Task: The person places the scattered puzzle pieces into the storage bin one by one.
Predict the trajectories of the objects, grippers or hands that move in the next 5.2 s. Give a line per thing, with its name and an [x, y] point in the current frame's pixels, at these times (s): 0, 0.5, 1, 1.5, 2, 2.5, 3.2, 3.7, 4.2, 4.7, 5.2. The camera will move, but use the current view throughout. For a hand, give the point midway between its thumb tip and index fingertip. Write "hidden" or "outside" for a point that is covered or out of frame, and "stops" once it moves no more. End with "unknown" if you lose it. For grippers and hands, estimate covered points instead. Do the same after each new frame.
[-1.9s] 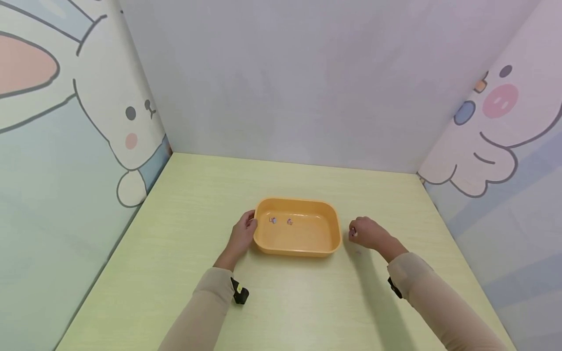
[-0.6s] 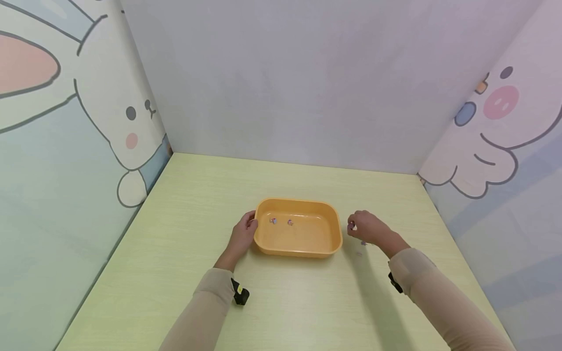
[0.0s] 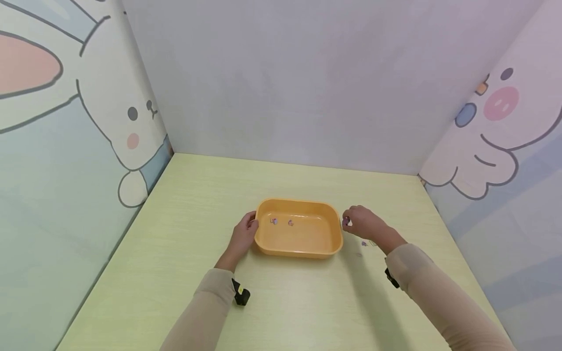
large pink and purple puzzle piece: [348, 222] [347, 219] [338, 216] [323, 217] [317, 219] [308, 224] stops
right hand: [347, 227] [347, 225] [337, 221] [324, 222] [318, 225] [312, 227] [308, 227] [314, 222] [327, 219] [335, 219] [345, 220]

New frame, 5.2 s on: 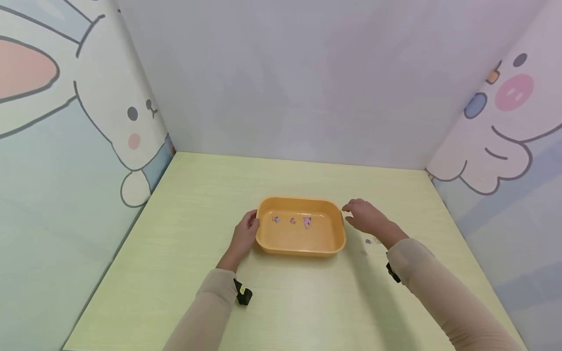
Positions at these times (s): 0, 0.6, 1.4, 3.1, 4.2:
right hand: [347, 218] [364, 223] [373, 229] [376, 234] [376, 233]

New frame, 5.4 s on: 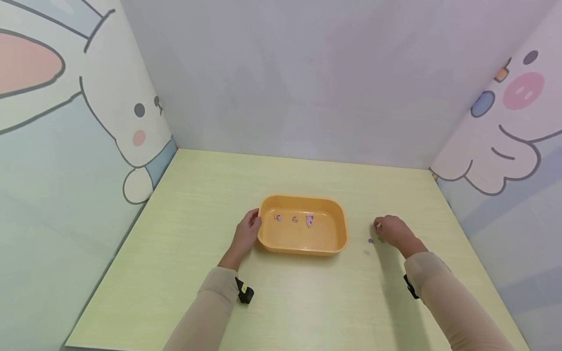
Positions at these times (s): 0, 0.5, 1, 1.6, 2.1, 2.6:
small purple triangular puzzle piece: [378, 229] [377, 226] [371, 224] [364, 218] [359, 214] [349, 210]
right hand: [379, 230] [377, 230] [368, 227] [362, 223] [357, 218] [346, 216]

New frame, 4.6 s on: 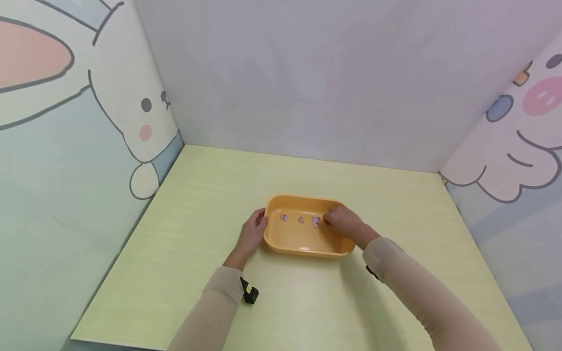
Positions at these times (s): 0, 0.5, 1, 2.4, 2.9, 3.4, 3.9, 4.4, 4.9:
right hand: [329, 227] [328, 225] [338, 223] [373, 232] [380, 242] [382, 249] [383, 251] [384, 250] [381, 246]

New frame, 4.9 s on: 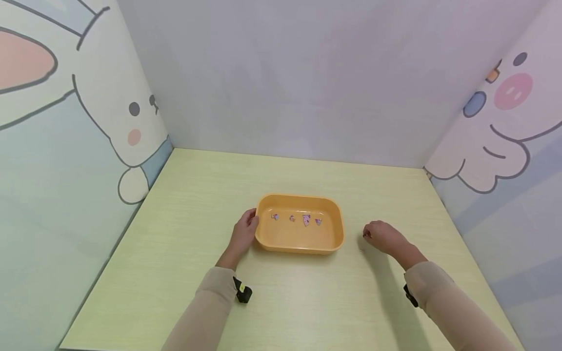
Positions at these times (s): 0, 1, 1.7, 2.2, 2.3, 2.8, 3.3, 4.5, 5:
small purple puzzle piece: [366, 236] [360, 229] [353, 223] [347, 222] [344, 221] [328, 219] [312, 219] [283, 222] [277, 223]
right hand: [368, 241] [358, 233] [353, 228] [346, 228] [344, 227] [326, 226] [311, 224] [285, 226] [278, 227]

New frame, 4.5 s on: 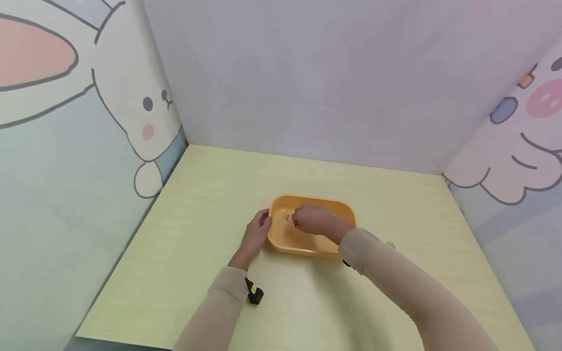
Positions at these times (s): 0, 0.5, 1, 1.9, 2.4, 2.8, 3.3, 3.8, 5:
small purple puzzle piece: [297, 224] [291, 225] [286, 229] stops
right hand: [299, 228] [291, 228] [289, 230] [290, 231] [308, 227] [310, 226] [315, 226] [319, 224] [341, 224]

